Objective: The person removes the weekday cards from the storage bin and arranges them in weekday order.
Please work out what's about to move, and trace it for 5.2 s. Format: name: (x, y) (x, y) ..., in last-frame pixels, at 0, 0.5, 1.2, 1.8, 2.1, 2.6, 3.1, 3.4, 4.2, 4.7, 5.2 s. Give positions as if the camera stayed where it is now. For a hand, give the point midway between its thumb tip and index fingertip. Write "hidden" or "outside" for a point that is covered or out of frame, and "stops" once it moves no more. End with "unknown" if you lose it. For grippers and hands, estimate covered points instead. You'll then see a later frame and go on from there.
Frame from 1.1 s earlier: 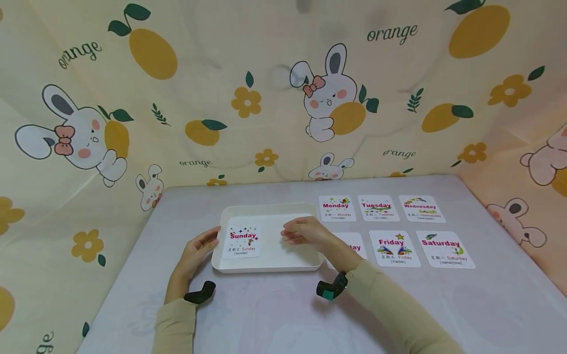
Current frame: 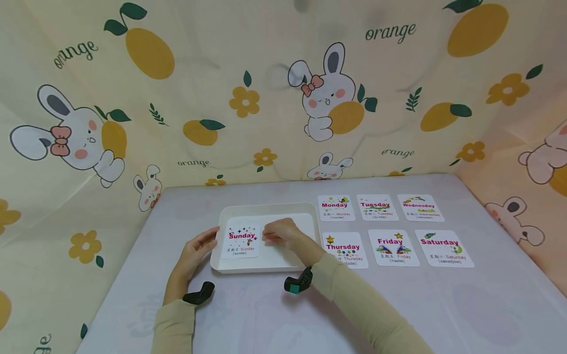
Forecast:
white Sunday flashcard: (242, 241) (242, 241) (240, 241) (242, 240) (246, 240) (252, 240) (259, 241) (265, 243) (278, 250) (291, 247) (304, 248)
right hand: (268, 229) (266, 228) (259, 229) (263, 228) (267, 229) (275, 228) (283, 229) (288, 231) (302, 237) (314, 235) (326, 237)

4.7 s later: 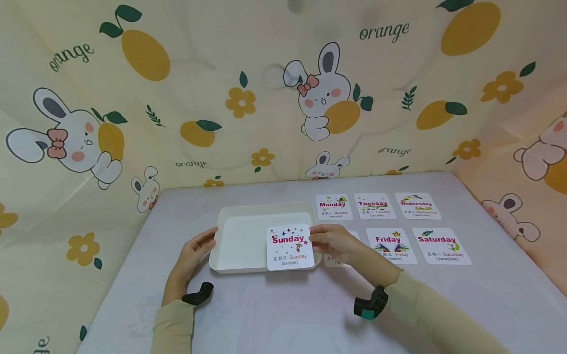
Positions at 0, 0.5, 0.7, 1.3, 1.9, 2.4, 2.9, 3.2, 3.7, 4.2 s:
white Sunday flashcard: (289, 247) (302, 248) (308, 249) (326, 257) (338, 269) (344, 280) (348, 289) (351, 293) stops
right hand: (312, 234) (323, 236) (329, 237) (347, 246) (358, 259) (365, 268) (371, 278) (373, 282) (375, 285) (376, 288)

